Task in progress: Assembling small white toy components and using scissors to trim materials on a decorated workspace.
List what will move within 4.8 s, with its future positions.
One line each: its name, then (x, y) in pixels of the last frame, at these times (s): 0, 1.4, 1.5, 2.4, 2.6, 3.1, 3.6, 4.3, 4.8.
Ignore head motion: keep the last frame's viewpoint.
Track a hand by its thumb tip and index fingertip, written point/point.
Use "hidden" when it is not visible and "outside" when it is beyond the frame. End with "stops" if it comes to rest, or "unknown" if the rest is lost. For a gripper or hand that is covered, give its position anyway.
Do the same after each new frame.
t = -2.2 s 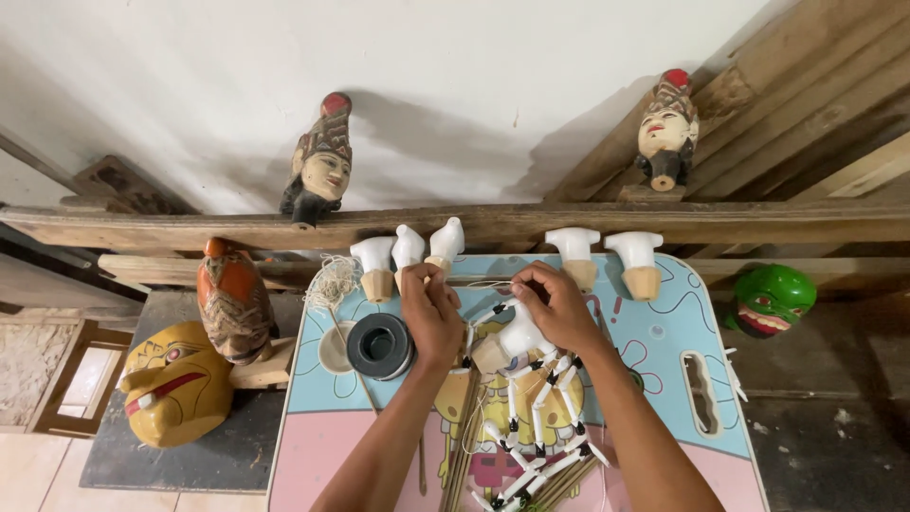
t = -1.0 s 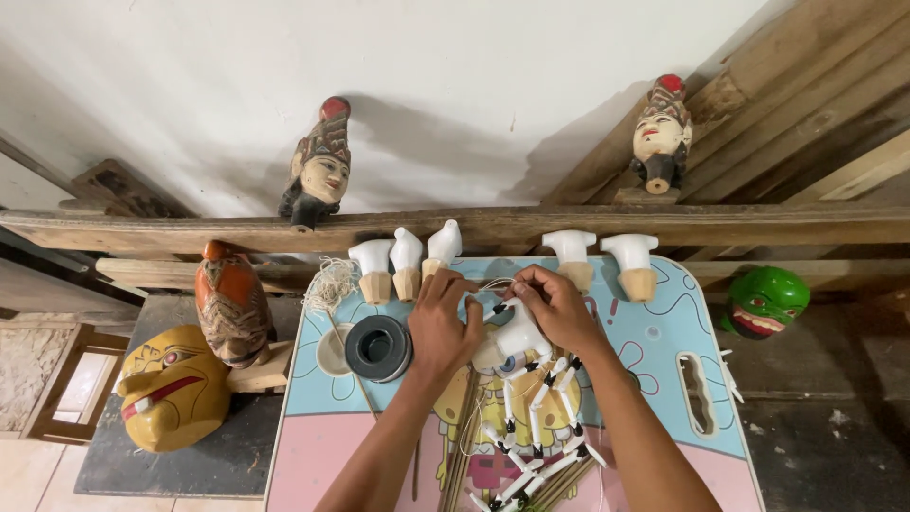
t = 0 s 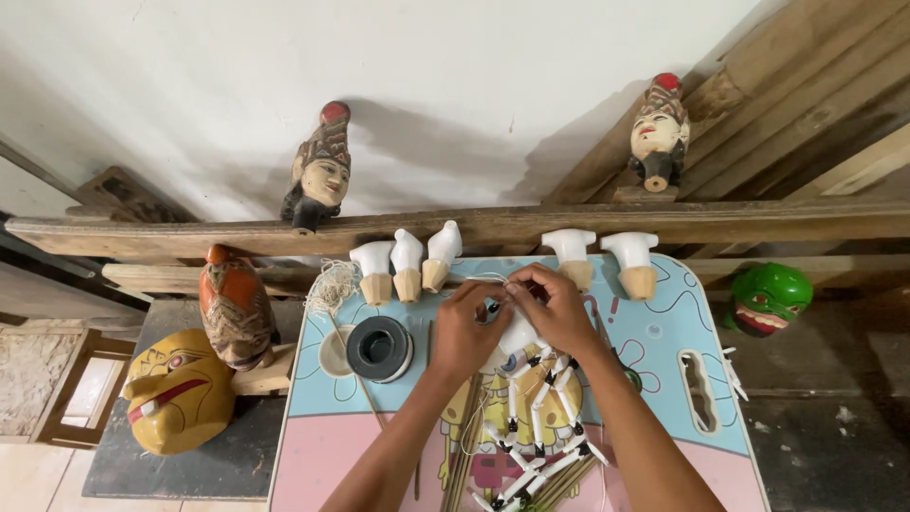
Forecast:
white puppet torso with jointed arm: (515, 336) (503, 344) (503, 342) (505, 343) (505, 345) (503, 349) stops
piece of white string: (496, 282) (498, 290) (500, 289) (496, 288) (500, 293) (497, 292) (498, 294) (492, 300) (500, 296)
left hand: (507, 304)/(506, 296) (489, 300)/(492, 308) (494, 301)/(495, 301) (494, 299)/(497, 300) (496, 299)/(498, 299) (495, 298)/(495, 297) (494, 298)/(497, 297) (484, 302)/(493, 306) (491, 306)/(495, 307)
right hand: (512, 282)/(503, 284) (502, 297)/(494, 292) (507, 294)/(505, 281) (509, 292)/(500, 286) (512, 294)/(502, 289) (506, 296)/(501, 293) (506, 293)/(498, 293) (503, 303)/(495, 304) (507, 292)/(504, 289)

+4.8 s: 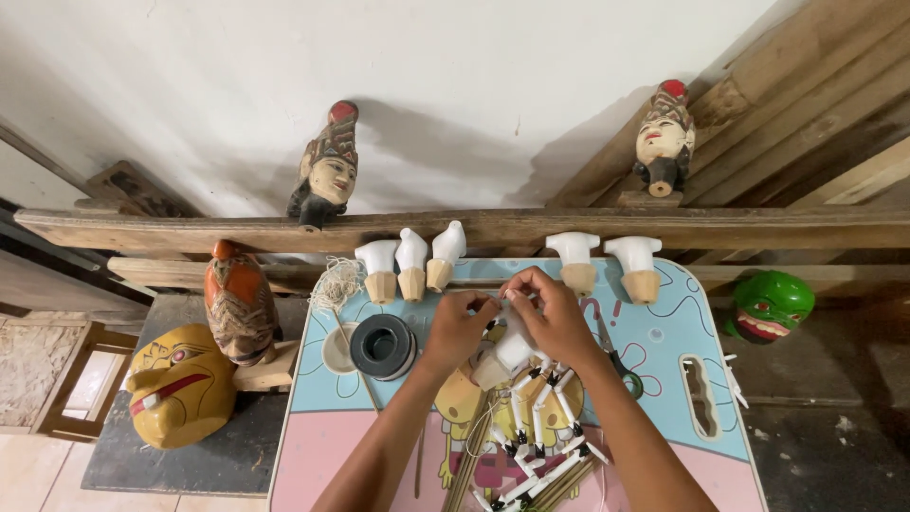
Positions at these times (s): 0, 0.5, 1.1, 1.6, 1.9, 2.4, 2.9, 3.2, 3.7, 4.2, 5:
right hand: (511, 292)/(508, 289) (521, 285)/(522, 278) (516, 313)/(508, 308) (517, 312)/(511, 310) (518, 311)/(511, 307) (510, 298)/(503, 300) (506, 312)/(509, 299) (508, 305)/(505, 299) (510, 308)/(509, 306) (511, 300)/(506, 298) (506, 295)/(504, 295)

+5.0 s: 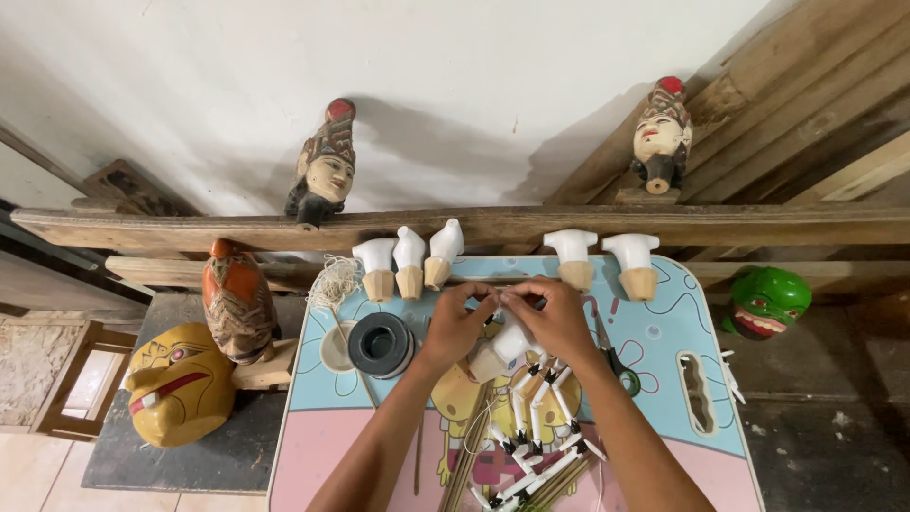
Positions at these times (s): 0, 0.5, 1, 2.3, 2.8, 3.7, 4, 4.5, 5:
white puppet torso with jointed arm: (502, 350) (503, 349) (505, 347) (496, 357) (501, 336) (502, 335) (498, 339) (500, 328) (508, 325)
left hand: (494, 295)/(498, 295) (493, 295)/(498, 296) (493, 299)/(497, 303) (493, 308)/(489, 323) (509, 305)/(512, 294) (493, 290)/(496, 318) (490, 296)/(481, 324) (503, 307)/(501, 307) (501, 305)/(502, 306)
right hand: (504, 295)/(502, 294) (507, 294)/(504, 287) (511, 284)/(506, 288) (495, 303)/(487, 304) (529, 275)/(518, 282) (522, 279)/(515, 286) (496, 297)/(495, 301) (515, 291)/(511, 286) (512, 292)/(501, 289)

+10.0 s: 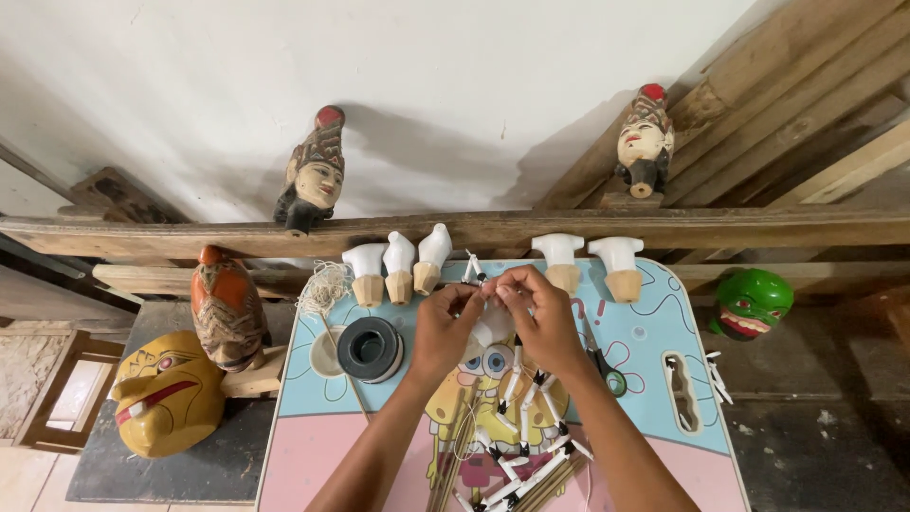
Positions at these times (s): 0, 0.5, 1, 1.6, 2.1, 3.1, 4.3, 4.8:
white puppet torso with jointed arm: (493, 326) (492, 324) (490, 328) (491, 327) (497, 328) (496, 327) (501, 336) (505, 342)
left hand: (483, 295)/(487, 296) (479, 294)/(482, 296) (474, 294)/(477, 294) (480, 297)/(483, 297) (484, 304)/(484, 299) (483, 303)/(483, 302) (493, 306)/(488, 279) (500, 309)/(500, 295)
right hand: (503, 287)/(496, 288) (496, 299)/(488, 294) (496, 300)/(487, 296) (489, 303)/(480, 297) (500, 306)/(495, 304) (498, 309)/(491, 304) (502, 296)/(489, 282) (504, 291)/(494, 292)

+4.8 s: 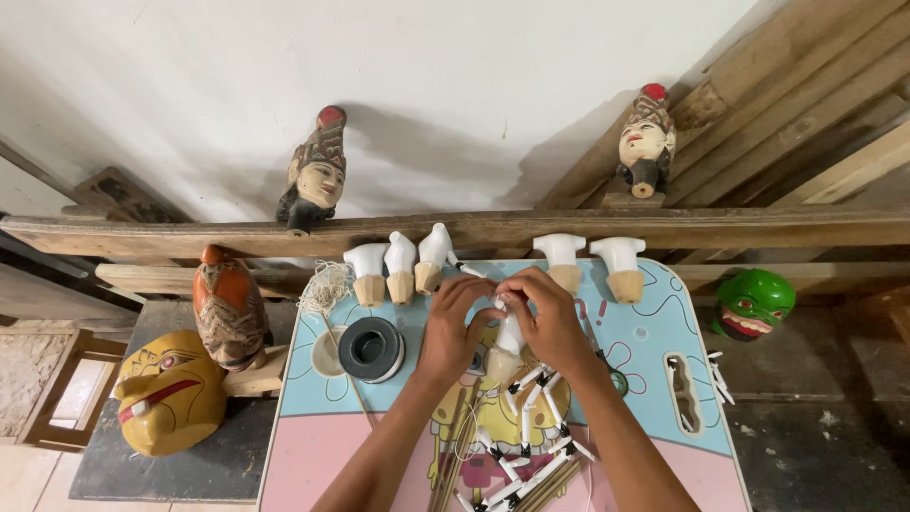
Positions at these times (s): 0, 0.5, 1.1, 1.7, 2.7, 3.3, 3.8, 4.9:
scissors with black and green handles: (611, 375) (611, 375) (611, 375) (611, 375) (591, 374) (562, 336) (514, 338) (490, 341)
piece of white string: (500, 303) (499, 297) (496, 295) (496, 293) (476, 281) (467, 285) stops
left hand: (501, 308)/(501, 294) (493, 296)/(501, 290) (497, 301)/(498, 298) (486, 298)/(489, 296) (467, 291)/(474, 291) (460, 290)/(469, 290) stops
right hand: (505, 290)/(495, 291) (504, 289)/(496, 291) (502, 287)/(494, 289) (511, 290)/(505, 287) (579, 336)/(590, 325) (556, 303)/(556, 296) (527, 326)/(504, 305) (507, 332)/(485, 318)

